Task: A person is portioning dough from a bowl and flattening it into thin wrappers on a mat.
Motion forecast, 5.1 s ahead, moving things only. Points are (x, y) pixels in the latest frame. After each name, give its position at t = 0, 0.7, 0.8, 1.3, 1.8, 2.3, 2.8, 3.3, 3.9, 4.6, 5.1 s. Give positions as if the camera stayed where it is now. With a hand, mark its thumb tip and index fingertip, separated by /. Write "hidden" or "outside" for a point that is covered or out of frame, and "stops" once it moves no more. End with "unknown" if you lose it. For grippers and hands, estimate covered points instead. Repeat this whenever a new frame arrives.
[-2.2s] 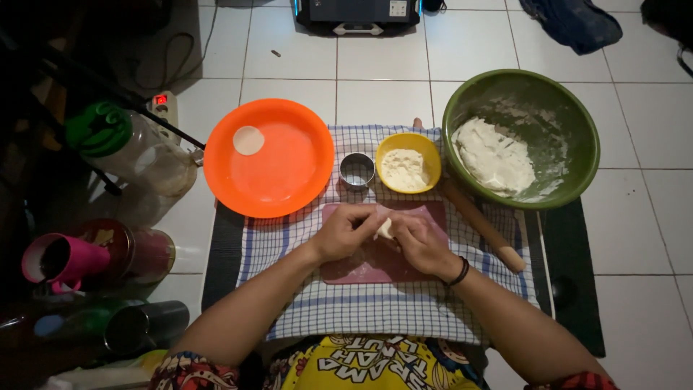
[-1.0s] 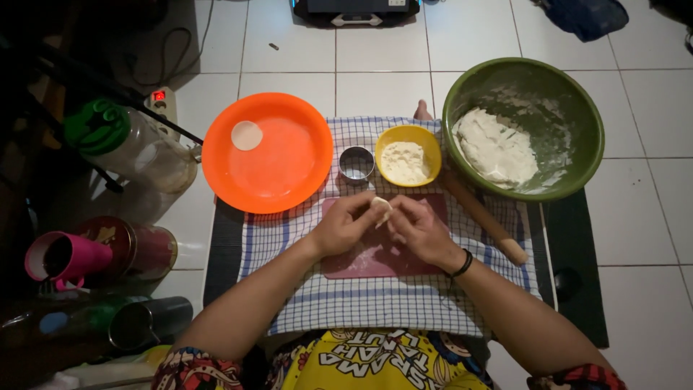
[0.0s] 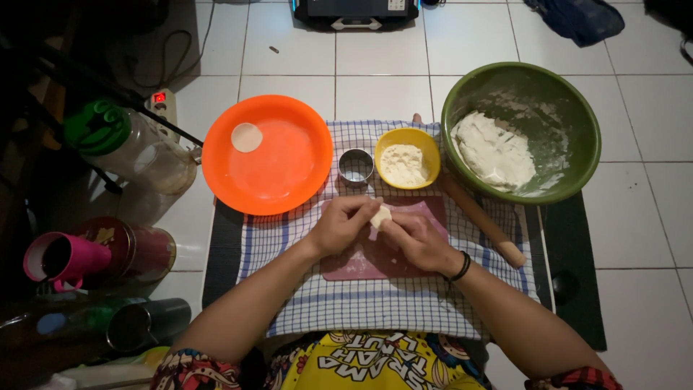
small piece of white dough: (380, 217) (389, 219) (389, 217) (391, 215) (380, 223) (384, 214) (378, 225) (380, 220) (381, 220) (385, 211) (389, 202)
left hand: (378, 201)/(368, 230) (385, 210)/(375, 236) (385, 208)/(372, 235) (385, 209)/(373, 236) (385, 206)/(369, 235) (396, 223)/(381, 235) (392, 228)/(378, 239) (393, 232)/(374, 235) (399, 229)/(374, 235) (393, 222)/(380, 235) (380, 204)/(381, 204)
right hand: (382, 224)/(395, 248) (382, 220)/(389, 239) (381, 222)/(387, 239) (377, 220)/(391, 243) (372, 236)/(394, 247) (383, 218)/(394, 248) (386, 221)/(402, 248) (389, 215)/(390, 239) (387, 214)/(391, 234) (381, 214)/(381, 216) (388, 206)/(387, 203)

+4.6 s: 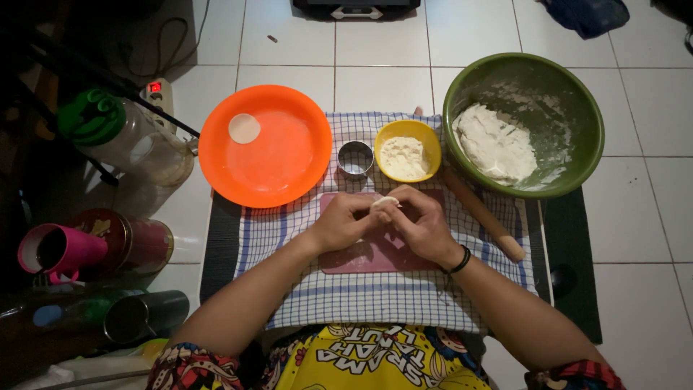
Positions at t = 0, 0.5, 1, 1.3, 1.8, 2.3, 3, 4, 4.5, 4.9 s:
left hand: (394, 214)/(380, 227) (380, 196)/(381, 196) (378, 193)/(378, 189) (368, 181)/(376, 194) (377, 197)/(373, 196) (367, 183)/(374, 185) (377, 191)/(368, 199) (365, 183)/(363, 198) (369, 182)/(376, 176) (387, 200)/(385, 187)
right hand: (382, 206)/(381, 208) (389, 197)/(387, 195) (384, 198)/(387, 188) (390, 199)/(392, 190) (387, 208)/(387, 206) (389, 202)/(394, 176) (379, 211)/(385, 177) (383, 208)/(372, 197) stops

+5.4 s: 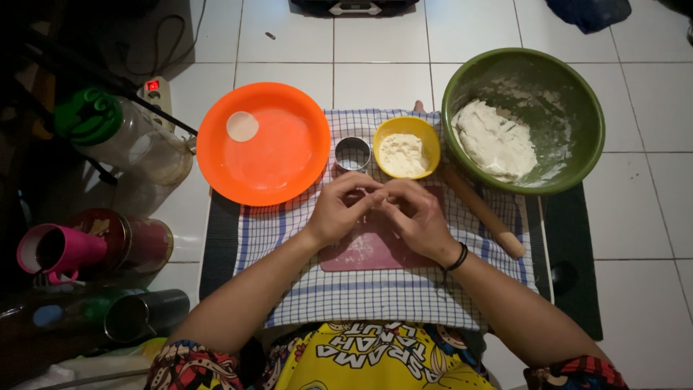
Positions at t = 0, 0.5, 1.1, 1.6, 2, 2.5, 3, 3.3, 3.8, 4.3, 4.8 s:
small piece of white dough: (383, 202) (384, 200) (375, 199) (376, 200) (375, 201) (375, 202) (370, 200) (370, 200) (379, 207) (372, 208) (374, 214)
left hand: (384, 195)/(386, 184) (382, 193)/(385, 182) (373, 183)/(375, 179) (373, 184)/(376, 179) (374, 187)/(376, 183) (373, 188)/(376, 183) (369, 183)/(373, 180) (367, 183)/(371, 177) (378, 191)/(379, 186) (380, 189)/(381, 185) (375, 184)/(373, 166)
right hand: (378, 203)/(374, 192) (374, 204)/(375, 190) (415, 181)/(396, 170) (385, 199)/(386, 182) (387, 194)/(381, 189) (383, 196)/(382, 182) (376, 206)/(379, 189) (367, 217)/(374, 195) (392, 193)/(384, 200) (380, 203)/(384, 200) (378, 211)/(376, 200)

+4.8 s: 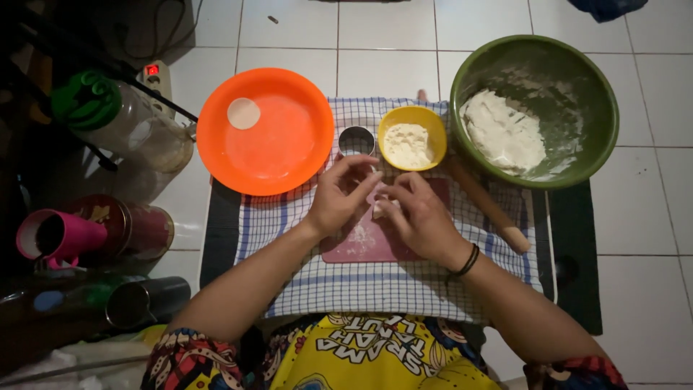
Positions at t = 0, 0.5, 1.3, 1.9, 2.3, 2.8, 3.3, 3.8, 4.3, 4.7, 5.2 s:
small piece of white dough: (378, 209) (382, 215) (387, 198) (393, 199) (390, 204) (390, 197) (393, 202) (393, 201) (386, 212) (385, 208) (388, 199)
right hand: (382, 206)/(380, 195) (380, 221)/(379, 212) (388, 206)/(373, 192) (387, 201)/(379, 183) (382, 215)/(376, 195) (386, 205)/(381, 175) (397, 191)/(384, 197) (387, 205)/(382, 198) (386, 203)/(375, 199) (388, 197)/(375, 195) (400, 183)/(373, 180)

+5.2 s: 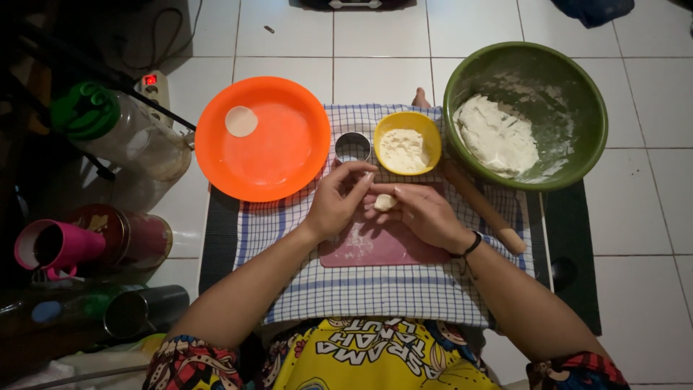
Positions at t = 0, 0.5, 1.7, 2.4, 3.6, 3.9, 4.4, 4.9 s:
small piece of white dough: (384, 202) (384, 208) (379, 202) (382, 219) (382, 215) (376, 225) (378, 212) (375, 201)
right hand: (396, 186)/(370, 183) (387, 200)/(372, 196) (387, 203)/(371, 185) (385, 208)/(373, 208) (379, 224)/(372, 213) (377, 223)/(371, 222) (382, 223)/(370, 206) (386, 214)/(374, 184)

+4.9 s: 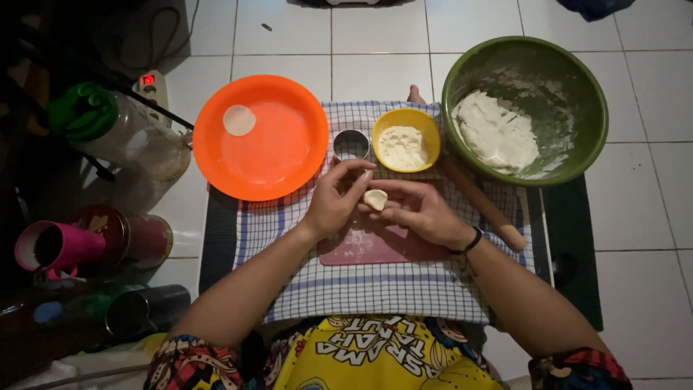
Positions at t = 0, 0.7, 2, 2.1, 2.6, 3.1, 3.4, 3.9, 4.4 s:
small piece of white dough: (375, 199) (372, 190) (364, 178) (364, 178) (366, 177) hidden hidden hidden hidden
left hand: (369, 177)/(376, 165) (389, 204)/(385, 163) (359, 169)/(355, 161) (359, 169)/(356, 161) (366, 168)/(362, 159) (375, 179)/(374, 173) stops
right hand: (386, 212)/(373, 182) (429, 207)/(381, 165) (431, 164)/(389, 153) (423, 182)/(390, 156) (378, 228)/(377, 223) (376, 219)/(377, 224) (375, 218)/(381, 227) (376, 222)/(374, 223) (377, 213)/(386, 225)

